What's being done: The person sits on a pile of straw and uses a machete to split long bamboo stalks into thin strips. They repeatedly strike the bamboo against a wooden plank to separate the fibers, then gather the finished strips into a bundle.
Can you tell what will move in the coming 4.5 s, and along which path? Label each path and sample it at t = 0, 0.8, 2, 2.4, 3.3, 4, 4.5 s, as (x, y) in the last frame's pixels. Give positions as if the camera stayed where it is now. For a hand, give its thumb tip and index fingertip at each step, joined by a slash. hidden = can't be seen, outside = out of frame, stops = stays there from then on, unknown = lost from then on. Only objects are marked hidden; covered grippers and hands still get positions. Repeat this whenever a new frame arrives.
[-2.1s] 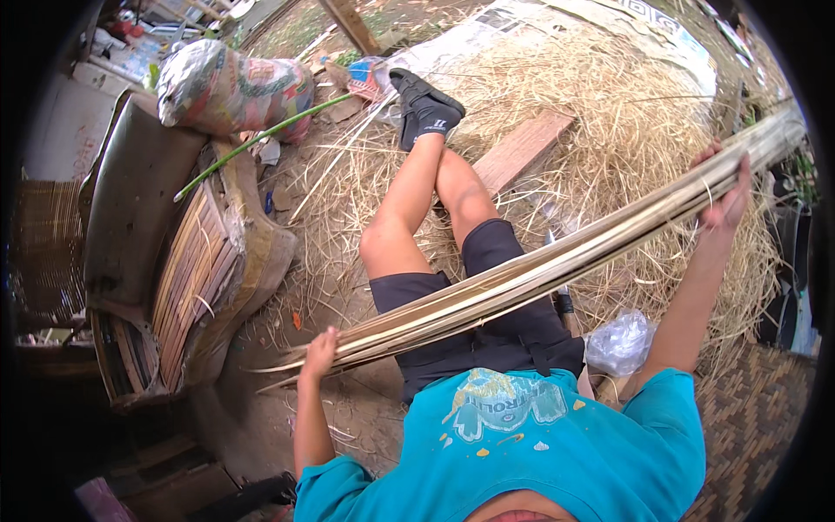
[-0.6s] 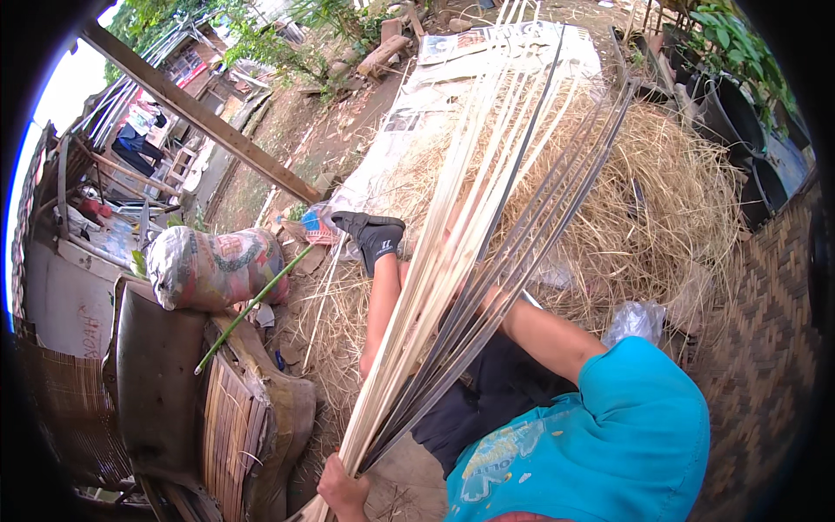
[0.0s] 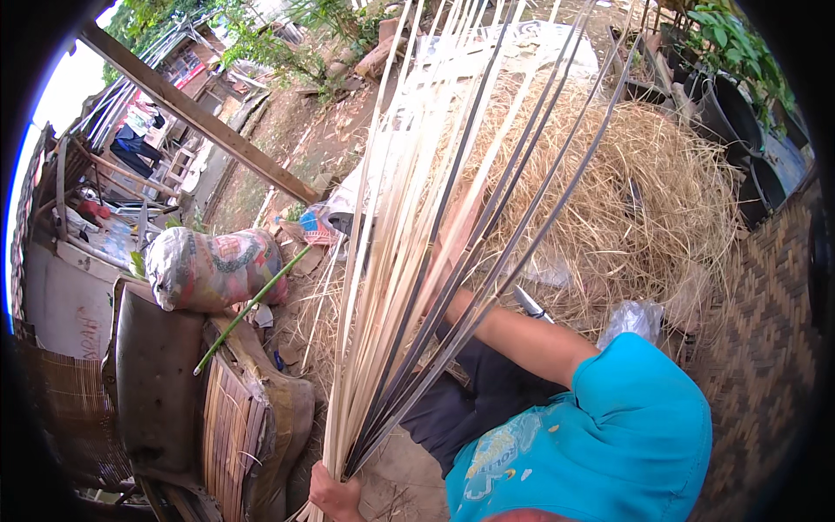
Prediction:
bundle of thin bamboo strips: (424, 248) (415, 207) (480, 171) (516, 187) (492, 326) (488, 338) (486, 321)
left hand: (344, 474)/(326, 467) (374, 453)/(355, 454) (437, 439)/(409, 424) (449, 438)/(425, 430) (374, 433)/(383, 442) (435, 422)/(426, 415) (453, 377)/(444, 366)
right hand: (425, 241)/(395, 259) (421, 219)/(374, 241) (462, 170)/(462, 157) (507, 150)/(506, 157) (542, 245)/(540, 247) (501, 339)/(501, 333) (499, 355)/(501, 337)

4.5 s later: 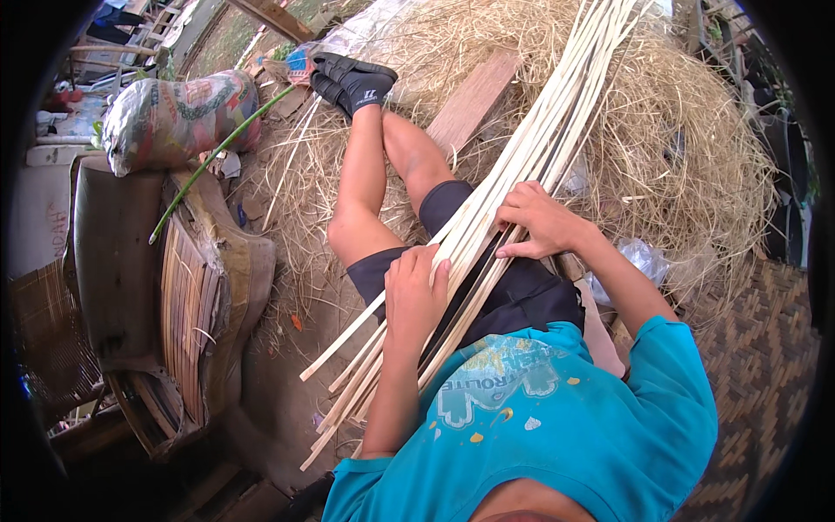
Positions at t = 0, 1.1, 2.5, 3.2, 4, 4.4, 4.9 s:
bundle of thin bamboo strips: (498, 206) (497, 200) (545, 140) (505, 176) (494, 191) (488, 199) (464, 223)
left hand: (445, 264)/(437, 248) (412, 340)/(368, 311) (411, 331)/(387, 311) (407, 328)/(382, 293) (414, 280)/(408, 280) (400, 280)/(394, 287) (388, 296)/(381, 290)
right hand: (503, 250)/(510, 229) (529, 142)/(512, 142) (594, 135)/(546, 125) (568, 122)/(581, 119) (500, 228)/(501, 210) (506, 227)/(506, 214) (499, 211)/(508, 208)

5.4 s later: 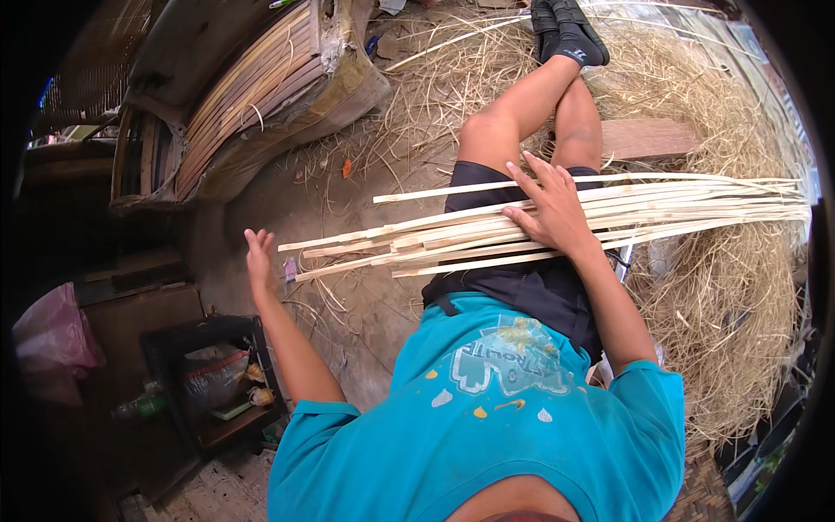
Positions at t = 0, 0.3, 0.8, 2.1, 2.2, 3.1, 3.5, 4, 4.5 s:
bundle of thin bamboo strips: (555, 219) (565, 218) (565, 220) (571, 220) (571, 219) (599, 209) (602, 210) (605, 213) (623, 213)
left hand: (254, 228)/(269, 228) (296, 207)/(322, 202) (419, 286)/(414, 282) (469, 279)/(465, 267) (469, 279)/(465, 266) (473, 238)/(443, 197) (466, 208)/(448, 178) (499, 229)/(499, 222) (503, 233)/(501, 217)
right hand: (510, 209)/(514, 167) (490, 236)/(510, 210) (471, 285)/(460, 266) (494, 256)/(502, 251) (488, 254)/(496, 248) (556, 268)/(569, 262) (555, 239)/(564, 222) (561, 226)/(566, 222) (552, 236)/(566, 235)

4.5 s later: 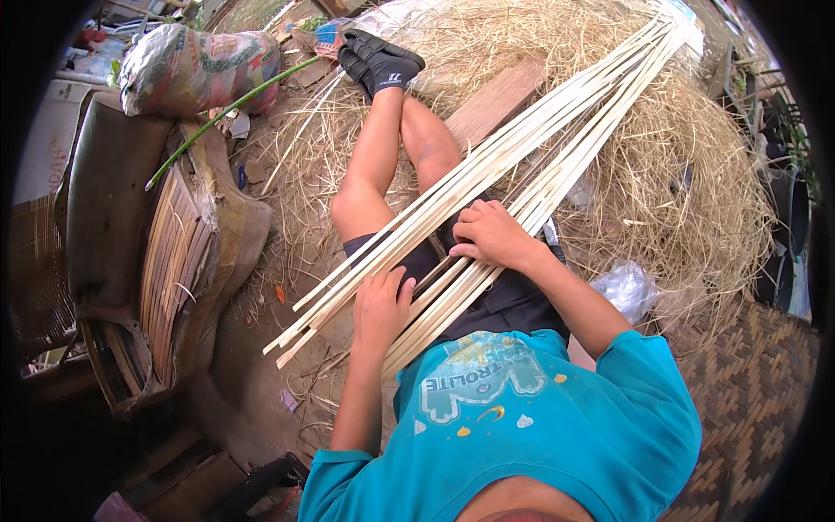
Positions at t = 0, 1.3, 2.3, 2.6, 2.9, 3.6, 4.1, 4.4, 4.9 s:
left hand: (411, 281)/(402, 269) (369, 228)/(361, 235) (371, 238)/(369, 239) (368, 239)/(363, 242) (367, 240)/(362, 243) (373, 241)/(366, 245) (402, 268)/(372, 234) (387, 269)/(378, 237) (383, 270)/(374, 236)
right hand: (454, 254)/(468, 243) (524, 134)/(524, 127) (566, 88)/(561, 89) (655, 121)/(659, 126) (502, 152)/(509, 158) (476, 203)/(476, 205) (446, 224)/(447, 228) (494, 200)/(494, 199) (444, 233)/(449, 239)

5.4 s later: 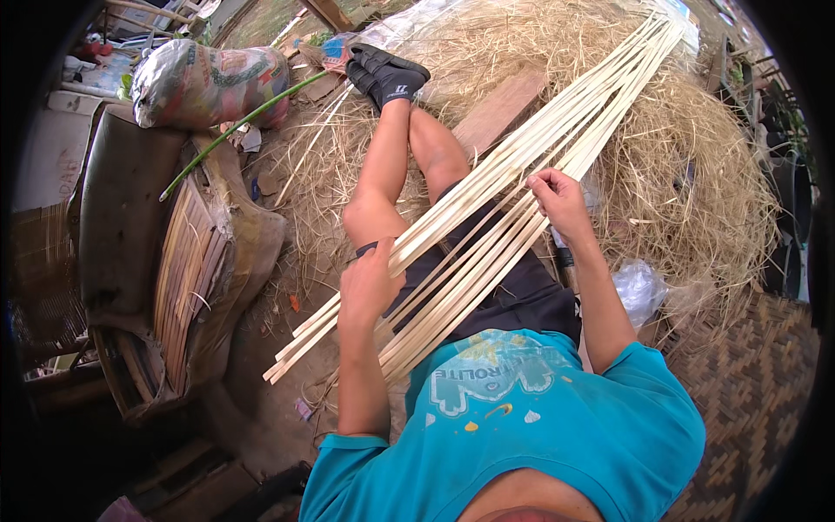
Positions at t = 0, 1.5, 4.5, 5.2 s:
bundle of thin bamboo strips: (502, 196) (535, 183) (510, 178) (488, 249)
left hand: (399, 273)/(389, 243) (416, 291)/(404, 257) (399, 303)/(382, 277) (302, 358)/(316, 317)
right hand: (528, 179)/(526, 184) (592, 157)/(557, 143) (479, 217)/(468, 159) (429, 319)/(411, 313)

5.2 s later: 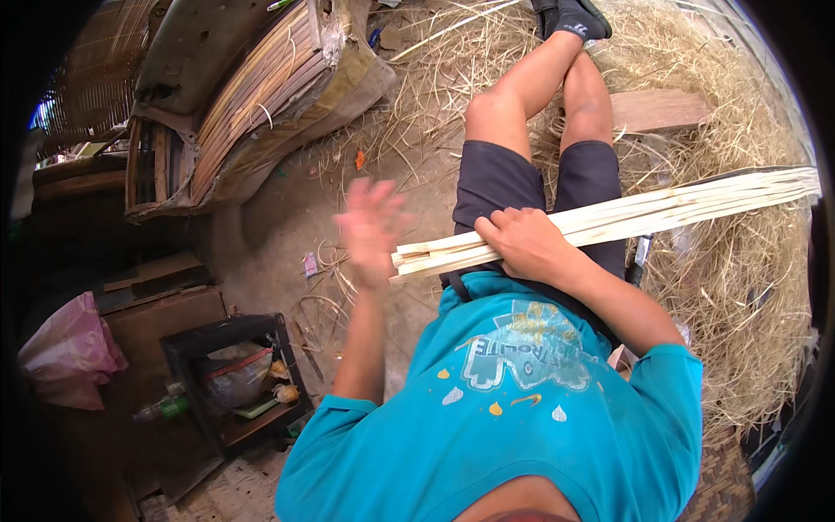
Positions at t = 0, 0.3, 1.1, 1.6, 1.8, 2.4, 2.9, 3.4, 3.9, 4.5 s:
bundle of thin bamboo strips: (600, 222) (630, 227) (657, 225) (648, 223) (660, 218) (666, 220) (650, 226) (655, 222) (664, 220) (691, 224)
left hand: (360, 213)/(393, 180) (429, 245)/(429, 186) (474, 241)/(474, 243) (481, 229)/(472, 223) (480, 217)/(466, 217) (500, 245)/(481, 227) (522, 260)/(508, 224) (513, 230)/(503, 218) (532, 254)/(537, 250) (470, 300)/(484, 285)
right hand: (505, 247)/(494, 231) (478, 269)/(470, 254) (538, 252)/(556, 226) (571, 238)/(577, 229) (568, 232)/(576, 216) (571, 212)/(573, 208) (681, 240)/(676, 236) (657, 228)/(648, 221) (658, 219)/(655, 222) (724, 217)/(707, 193)

